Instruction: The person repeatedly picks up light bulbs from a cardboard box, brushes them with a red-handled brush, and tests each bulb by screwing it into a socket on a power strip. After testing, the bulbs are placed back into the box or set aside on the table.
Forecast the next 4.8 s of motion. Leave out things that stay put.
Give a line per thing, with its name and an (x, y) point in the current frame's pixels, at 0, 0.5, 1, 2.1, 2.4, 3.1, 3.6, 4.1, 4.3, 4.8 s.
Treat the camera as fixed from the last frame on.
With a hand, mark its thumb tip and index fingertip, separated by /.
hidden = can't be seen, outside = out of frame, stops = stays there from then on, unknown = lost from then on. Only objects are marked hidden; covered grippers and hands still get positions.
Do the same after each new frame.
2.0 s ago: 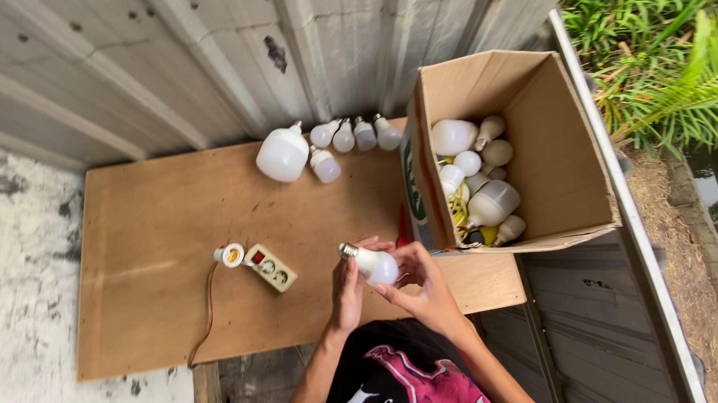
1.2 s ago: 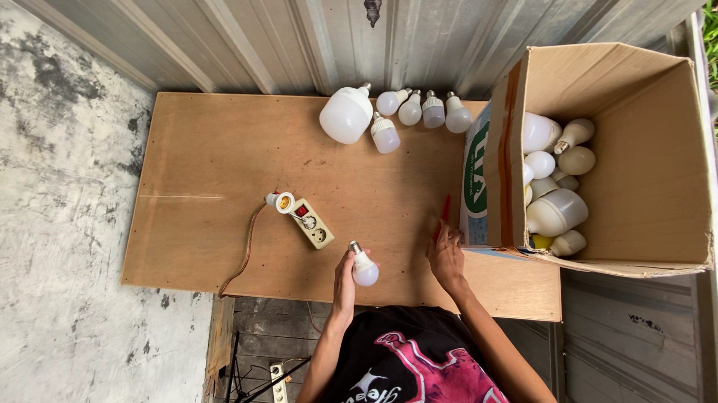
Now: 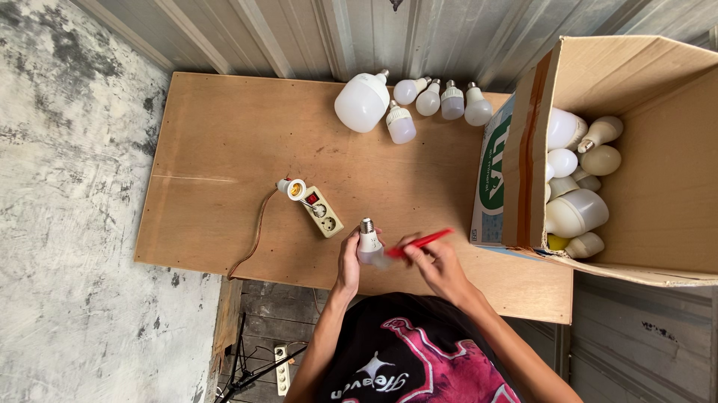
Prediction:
small white LED bulb: (369, 245) (368, 242) (370, 245) (360, 238) (361, 240) (359, 233) (366, 233) (372, 231) (377, 239) (370, 240)
red-handled brush: (413, 245) (406, 227) (401, 233) (404, 222) (404, 221) (397, 219) (405, 222) (406, 224) (406, 218) (402, 224)
left hand: (353, 231)/(379, 232) (352, 229)/(375, 229) (356, 228)/(370, 237) (356, 230)/(363, 222) (348, 229)/(369, 226) (344, 227)/(362, 218) (370, 236)/(367, 217) (364, 233)/(369, 220) (379, 240)/(371, 220) (389, 246)/(383, 227)
right hand: (405, 248)/(397, 246) (403, 233)/(397, 227) (393, 233)/(389, 238) (407, 229)/(396, 221) (408, 225)/(397, 220) (398, 230)/(390, 222) (405, 221)/(395, 218) (404, 221)/(393, 223) (406, 223)/(395, 219) (404, 227)/(393, 222)

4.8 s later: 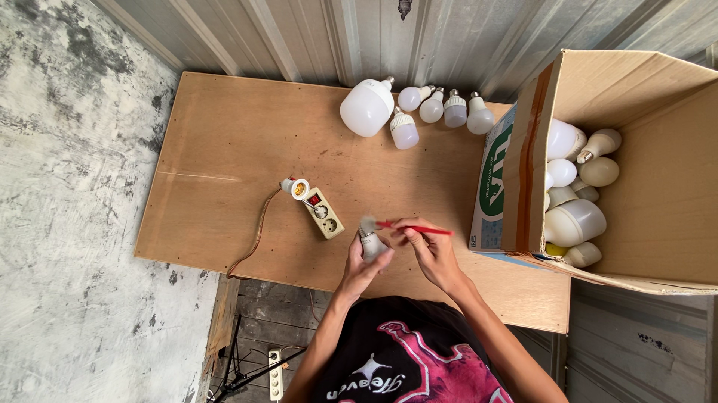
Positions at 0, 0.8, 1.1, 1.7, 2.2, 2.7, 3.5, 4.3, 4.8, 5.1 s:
small white LED bulb: (372, 245) (376, 248) (374, 249) (371, 249) (374, 239) (372, 233) (364, 222) (370, 235) (367, 224) (365, 223)
red-handled brush: (406, 227) (416, 227) (415, 226) (405, 227) (409, 245) (421, 256) (428, 234) (419, 215) (405, 250) (421, 242)
left hand: (392, 251)/(386, 233) (363, 233)/(378, 232) (363, 236)/(378, 232) (356, 232)/(380, 235) (360, 229)/(379, 233) (356, 222)/(375, 223) (349, 216)/(365, 210) (354, 226)/(365, 218) (348, 222)/(371, 210) (343, 217)/(365, 213)
right hand: (408, 232)/(396, 227) (420, 229)/(406, 229) (418, 230)/(404, 226) (408, 237)/(397, 231) (406, 239)/(397, 244) (414, 254)/(412, 250) (427, 237)/(420, 228) (417, 214)/(411, 214) (396, 247)/(395, 244) (417, 243)/(411, 239)

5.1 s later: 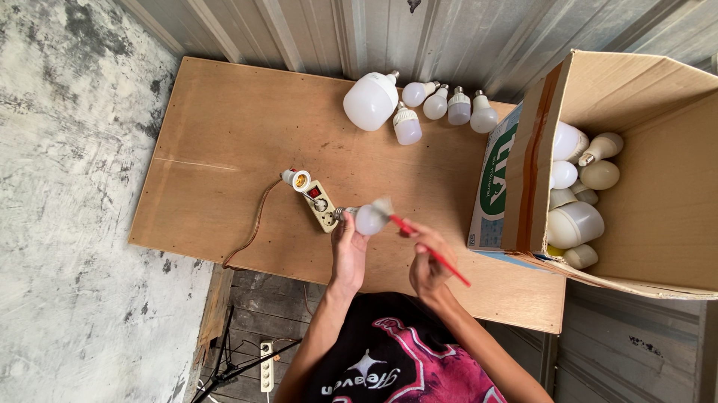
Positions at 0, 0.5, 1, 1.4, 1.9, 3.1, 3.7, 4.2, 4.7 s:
small white LED bulb: (365, 218) (335, 235) (335, 227) (323, 205) (300, 191) stops
red-handled brush: (421, 240) (438, 231) (444, 229) stops
left hand: (342, 211)/(364, 209) (311, 225)/(332, 224) (307, 223)/(324, 223) (281, 205)/(301, 202) (262, 195)/(277, 181) (263, 190)/(283, 181) stops
right hand: (417, 241)/(411, 236) (427, 223)/(435, 220) (359, 241)/(365, 211) (300, 227)/(301, 196) (291, 211)/(269, 200) (265, 217)/(271, 182) (278, 193)/(293, 172) (271, 217)/(280, 183) (265, 208)/(283, 183)

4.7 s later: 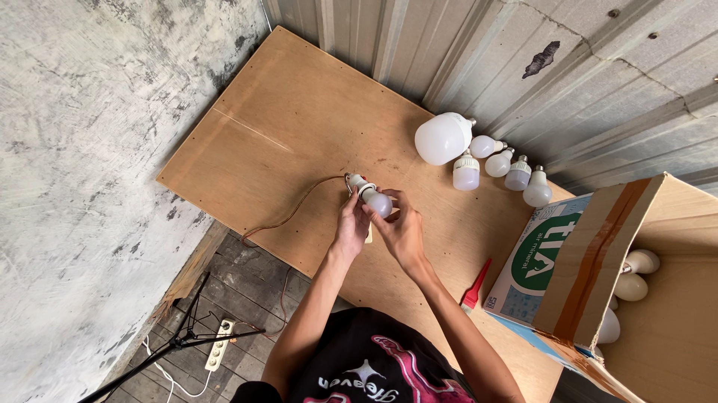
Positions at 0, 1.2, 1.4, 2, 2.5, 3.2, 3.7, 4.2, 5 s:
left hand: (352, 189)/(369, 185) (352, 241)/(364, 232) (366, 275)/(371, 265) (350, 285)/(355, 277) (342, 218)/(351, 209) (363, 172)/(372, 177) stops
right hand: (364, 210)/(383, 192) (399, 243)/(387, 234) (387, 272)/(368, 275) (373, 275)/(357, 279) (404, 222)/(386, 217) (378, 198)/(388, 192) (375, 207)/(398, 186) (370, 215)/(396, 187) (369, 221)/(390, 182)

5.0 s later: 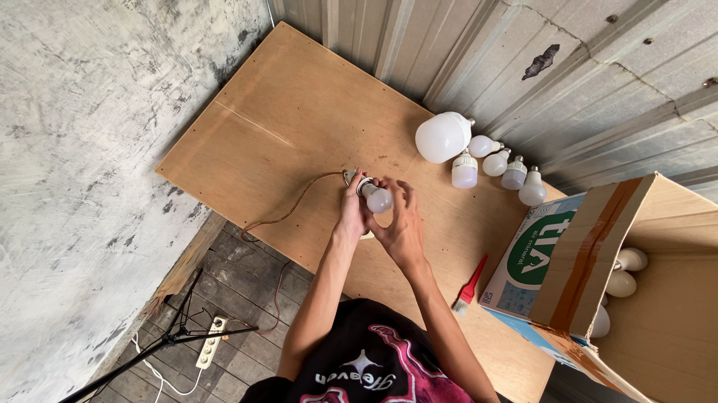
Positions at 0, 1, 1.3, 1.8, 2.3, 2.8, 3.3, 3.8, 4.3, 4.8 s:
small white LED bulb: (377, 198) (379, 200) (382, 200) (418, 214) (464, 273) (510, 256) (551, 194) (560, 199) stops
white bulb socket on flexible stem: (363, 185) (363, 185) (363, 185) (373, 186) (444, 194) stops
left hand: (357, 170)/(366, 176) (357, 169)/(366, 176) (356, 170)/(366, 176) (347, 174)/(369, 178) (466, 264)/(458, 268) (496, 268)/(484, 252) (525, 204)/(518, 210) (519, 194)/(514, 205) outside (703, 294)/(699, 282)
right hand: (368, 216)/(389, 179) (365, 209)/(382, 184) (365, 208)/(389, 182) (422, 217)/(420, 203) (469, 277)/(459, 269) (502, 256)/(495, 253) (532, 191)/(532, 194) (534, 191)/(544, 196) outside (668, 262)/(664, 249)

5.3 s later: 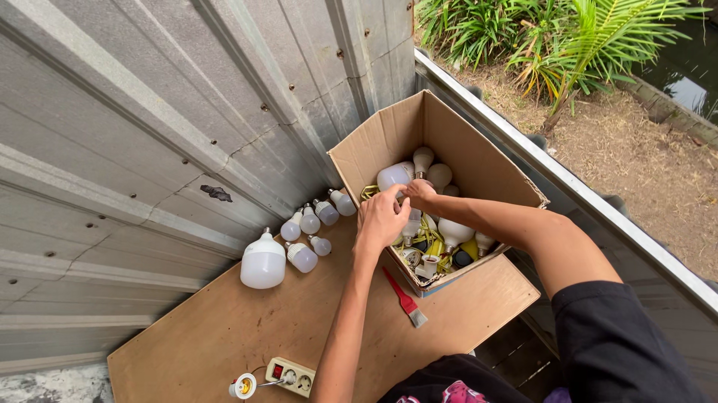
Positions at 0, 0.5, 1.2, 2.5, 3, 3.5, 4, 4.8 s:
red-handled brush: (405, 300) (405, 300) hidden (396, 321) (403, 319) (399, 326) (399, 367) (400, 317)
white LED bulb with ribbed neck: hidden hidden (391, 275) (377, 363) (379, 363) (370, 363) stops
left hand: (409, 200)/(406, 189) (410, 201)/(403, 181) (365, 288)/(393, 259) (352, 358)/(375, 345) (361, 357)/(378, 345) (352, 363)/(365, 343) (343, 361)/(362, 344) (360, 364)/(364, 344)
right hand: (417, 204)/(408, 199) (423, 206)/(396, 189) (397, 311)/(396, 264) (376, 335)/(371, 328) (384, 331)/(377, 326) (378, 337)/(372, 337) (381, 382)/(375, 379) (380, 329)/(375, 325)

